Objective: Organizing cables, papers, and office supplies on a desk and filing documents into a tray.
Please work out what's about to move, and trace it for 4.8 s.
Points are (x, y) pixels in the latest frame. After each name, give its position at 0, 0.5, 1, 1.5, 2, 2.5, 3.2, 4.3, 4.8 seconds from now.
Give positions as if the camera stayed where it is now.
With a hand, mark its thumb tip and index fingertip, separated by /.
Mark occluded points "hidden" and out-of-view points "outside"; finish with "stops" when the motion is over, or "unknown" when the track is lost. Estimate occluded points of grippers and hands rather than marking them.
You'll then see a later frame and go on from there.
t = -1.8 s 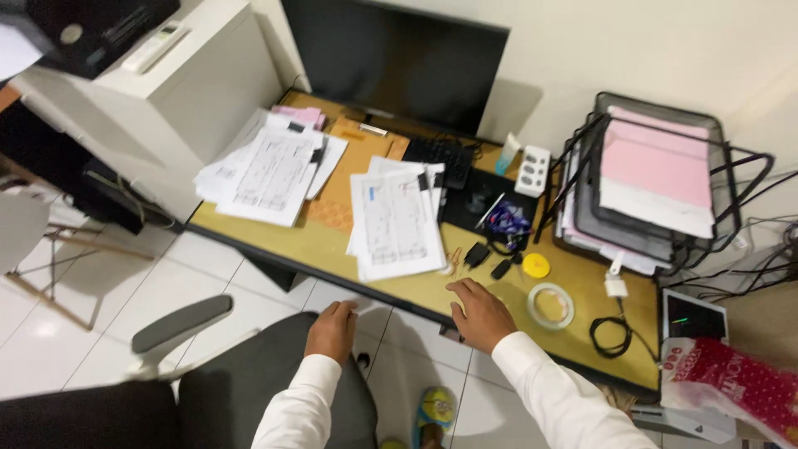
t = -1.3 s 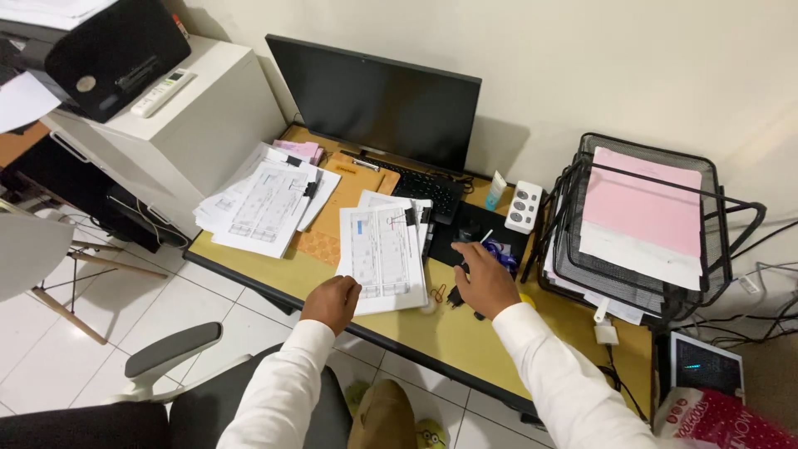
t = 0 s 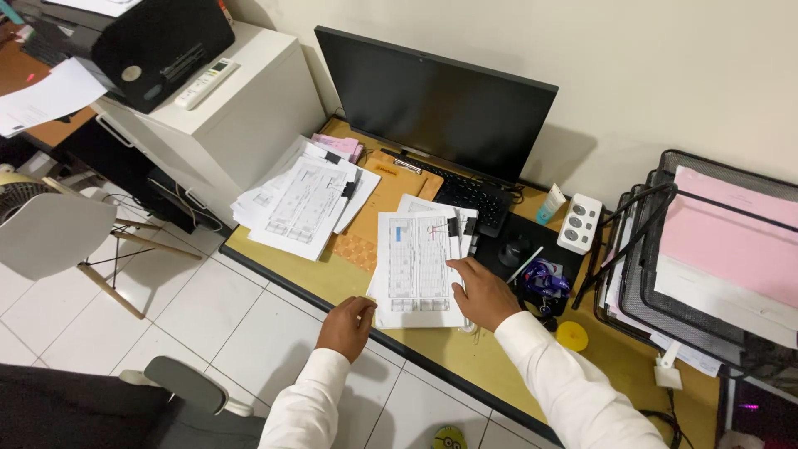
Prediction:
paper bundle with pink clip: (418, 266) (425, 277) (432, 293) (430, 294) (416, 278) (420, 298) (441, 312) (354, 248) (341, 234)
paper bundle with black binder clip: (304, 206) (304, 206) (304, 206) (304, 206) (318, 209) (326, 214) (310, 196) (359, 212) (351, 222)
clipped bundle of printed forms: (440, 210) (440, 210) (440, 210) (440, 210) (440, 210) (440, 210) (440, 210) (440, 210) (429, 259)
left hand: (371, 309)/(372, 306) (352, 298)/(353, 293) (382, 276)/(391, 267) (370, 268)/(375, 251) (304, 221)/(289, 203) (304, 215)/(294, 210) (287, 196)/(291, 191) (347, 233)/(360, 228) (339, 222)/(349, 219)
right hand: (455, 286)/(450, 264) (449, 291)/(456, 281) (451, 282)/(468, 277) (437, 281)/(450, 270) (416, 271)/(427, 265) (413, 300)/(430, 297) (435, 320)/(452, 316) (407, 255)/(416, 253) (450, 278)/(475, 284)

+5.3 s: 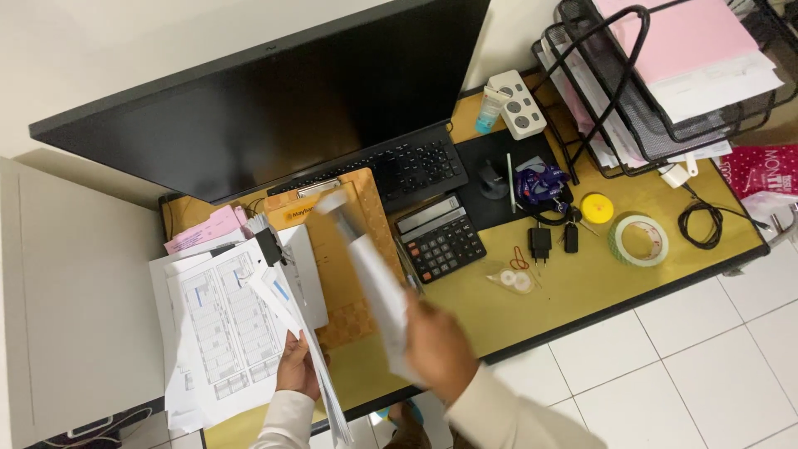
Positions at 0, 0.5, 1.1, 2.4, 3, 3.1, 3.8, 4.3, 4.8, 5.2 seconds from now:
paper bundle with pink clip: (297, 331) (315, 339) (328, 307) (317, 292) (324, 293) stops
paper bundle with black binder clip: (304, 318) (331, 319) (362, 289) hidden hidden hidden hidden hidden hidden hidden
clipped bundle of printed forms: (377, 284) (341, 311) (379, 276) (394, 281) (401, 269) stops
white correction tape dispenser: (514, 279) (514, 279) (514, 279) (577, 266) (581, 246) stops
roll of clear tape: (640, 239) (640, 239) (640, 239) (640, 239) (640, 239) (640, 239) (640, 239) (640, 239) (642, 228) (672, 202)
left hand: (306, 332)/(308, 317) (306, 337)/(307, 317) (312, 330)/(300, 309) (296, 312)/(271, 308) (381, 311)/(378, 296) (438, 306)/(444, 294) (492, 269)/(489, 267) (487, 280)/(479, 278) (475, 283)/(471, 281) (525, 279)/(523, 276)
right hand: (409, 320)/(405, 293) (363, 368)/(356, 336) (396, 317)/(390, 294) (567, 277)/(586, 261) (553, 279)/(563, 276) (541, 282)/(550, 281) (556, 278)/(561, 277) (543, 250)/(541, 239) (634, 257)/(632, 251) (667, 236)/(663, 230)

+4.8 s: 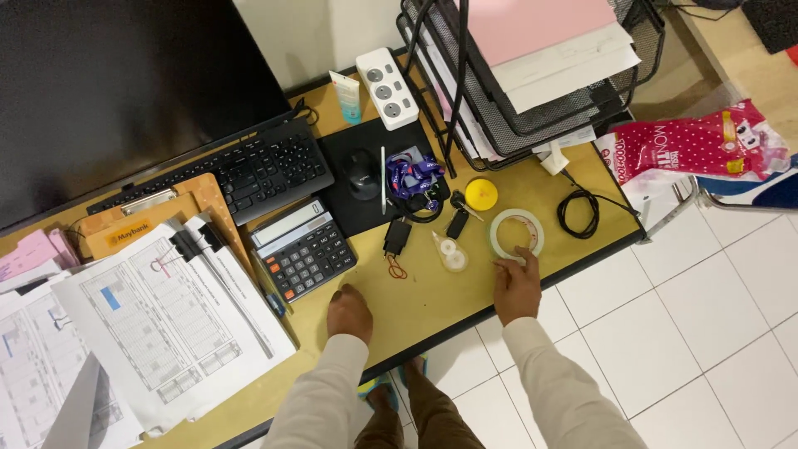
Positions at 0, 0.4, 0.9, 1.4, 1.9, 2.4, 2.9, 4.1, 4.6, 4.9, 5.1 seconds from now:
roll of clear tape: (516, 234) (543, 207) stops
red rubber bands: (395, 267) (395, 267) (395, 267) (395, 267) (395, 267) (398, 269) (425, 300) (479, 270) stops
left hand: (357, 297)/(353, 295) (394, 295)/(395, 292) (498, 268)/(496, 265) (505, 261)/(502, 256) (405, 290)/(405, 279) (399, 283)/(399, 275) (425, 315)/(429, 304) (283, 318)/(276, 315) (272, 320)/(269, 298) (272, 310)/(265, 311) (276, 309)/(264, 314)
right hand: (502, 268)/(500, 261) (534, 245)/(530, 239) (536, 261)/(534, 253) (521, 267)/(522, 262) (438, 295)/(439, 292) (472, 286)/(477, 276) (459, 282)/(463, 285) (397, 311)/(400, 310) (316, 320)/(317, 316) (294, 313)/(298, 306) (299, 309)/(299, 308)

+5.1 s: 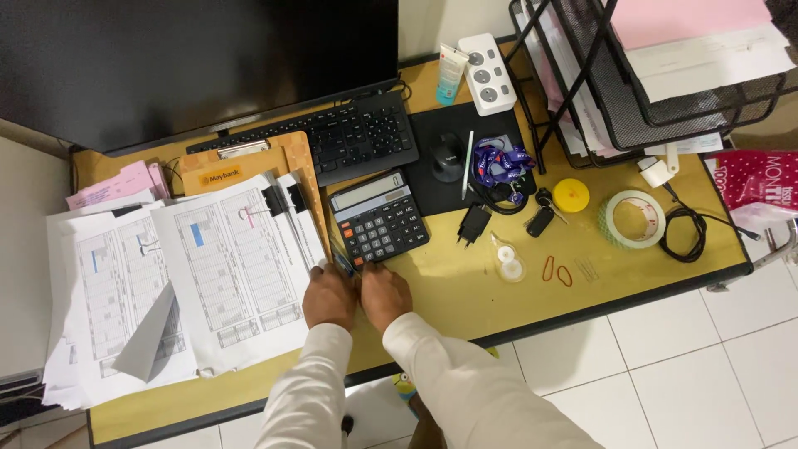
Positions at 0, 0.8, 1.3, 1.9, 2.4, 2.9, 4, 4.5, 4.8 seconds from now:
black charger with cable: (474, 223) (474, 223) (474, 223) (474, 223) (474, 223) (474, 223) (545, 267) (701, 264) (705, 229)
clear pen with dark cap: (339, 249) (451, 230) (451, 230) (438, 227) stops
pen with blue grip: (342, 259) (340, 242) (350, 244) (447, 230) (445, 234) stops
pale green pen: (468, 165) (468, 165) (468, 165) (472, 163) (472, 168) (458, 223) (466, 232) stops
left hand: (349, 271)/(337, 274) (357, 260)/(344, 271) (370, 265)/(363, 277) (456, 260)/(441, 269) (461, 269)/(436, 262) (461, 271)/(437, 258) (446, 276)/(440, 262) (671, 280)/(663, 272) (678, 250)/(677, 259)
right hand: (370, 275)/(369, 275) (457, 268)/(465, 273) (468, 269)/(472, 273) (479, 200)/(482, 199) (468, 209)/(470, 211) (470, 247)/(478, 254) (553, 296)/(545, 288) (720, 290)/(741, 263) (714, 240)/(735, 224)

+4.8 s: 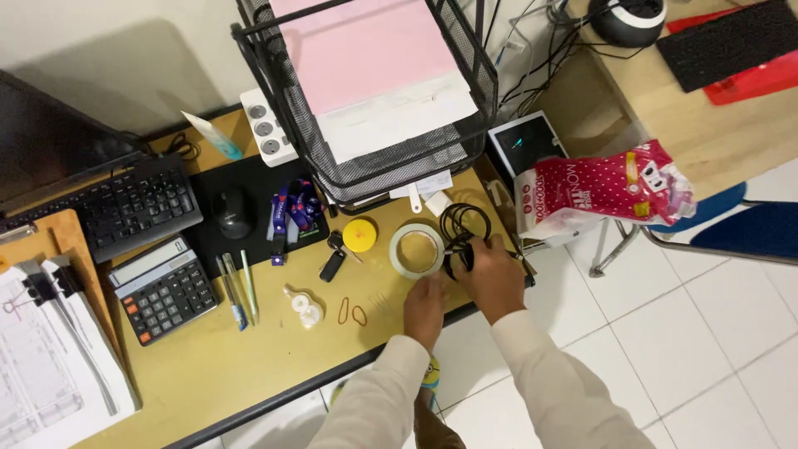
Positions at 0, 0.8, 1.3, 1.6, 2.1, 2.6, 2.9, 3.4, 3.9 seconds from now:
roll of clear tape: (416, 251) (403, 230) (404, 215) stops
key with black fob: (333, 262) (333, 262) (333, 262) (333, 262) (333, 262) (330, 240) (310, 268) (358, 284) (435, 266)
left hand: (436, 276)/(446, 281) (418, 276)/(406, 259) (358, 306)/(359, 293) (305, 332)/(309, 324) (293, 307)/(294, 298) (322, 244)/(315, 241) (316, 259)/(315, 257) (331, 267)/(341, 269) (417, 288)/(416, 279)
right hand: (455, 264)/(472, 246) (438, 283)/(433, 257) (416, 265)/(410, 232) (364, 259)/(352, 238) (345, 266)/(346, 237) (347, 265)/(346, 235) (306, 277)/(297, 231) (347, 296)/(339, 277) (431, 275)/(438, 259)

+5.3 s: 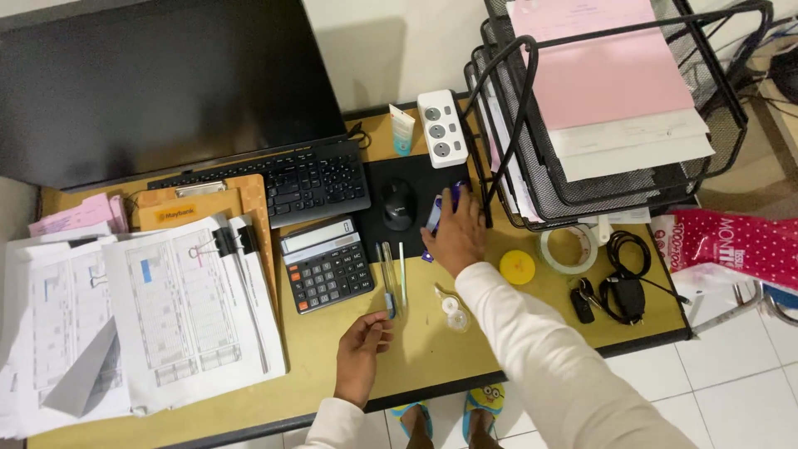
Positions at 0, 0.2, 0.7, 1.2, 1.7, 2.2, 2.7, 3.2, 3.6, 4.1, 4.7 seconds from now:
paper bundle with pink clip: (182, 312) (182, 312) (182, 312) (182, 312) (182, 312) (182, 312) (182, 312) (182, 312) (182, 312) (192, 315) (155, 324)
purple lanyard: (446, 206) (446, 203) (453, 212) (554, 301) (552, 294) (550, 299) (549, 312) stops
left hand: (377, 325)/(387, 317) (381, 323)/(391, 316) (394, 321)/(402, 315) (476, 330)/(482, 323) (524, 365)/(528, 346) (510, 365)/(517, 350) (401, 368)/(397, 367) (214, 368)/(219, 359) (157, 374)/(139, 358) (157, 368)/(139, 349) (153, 354)/(144, 341)
right hand: (420, 235)/(439, 191) (422, 233)/(452, 198) (468, 242)/(461, 214) (565, 321)/(562, 296) (539, 312)/(566, 287) (552, 341)/(557, 315) (488, 332)/(491, 303) (318, 344)/(320, 324) (249, 332)/(257, 320) (256, 321)/(274, 311) (168, 357)/(167, 314)

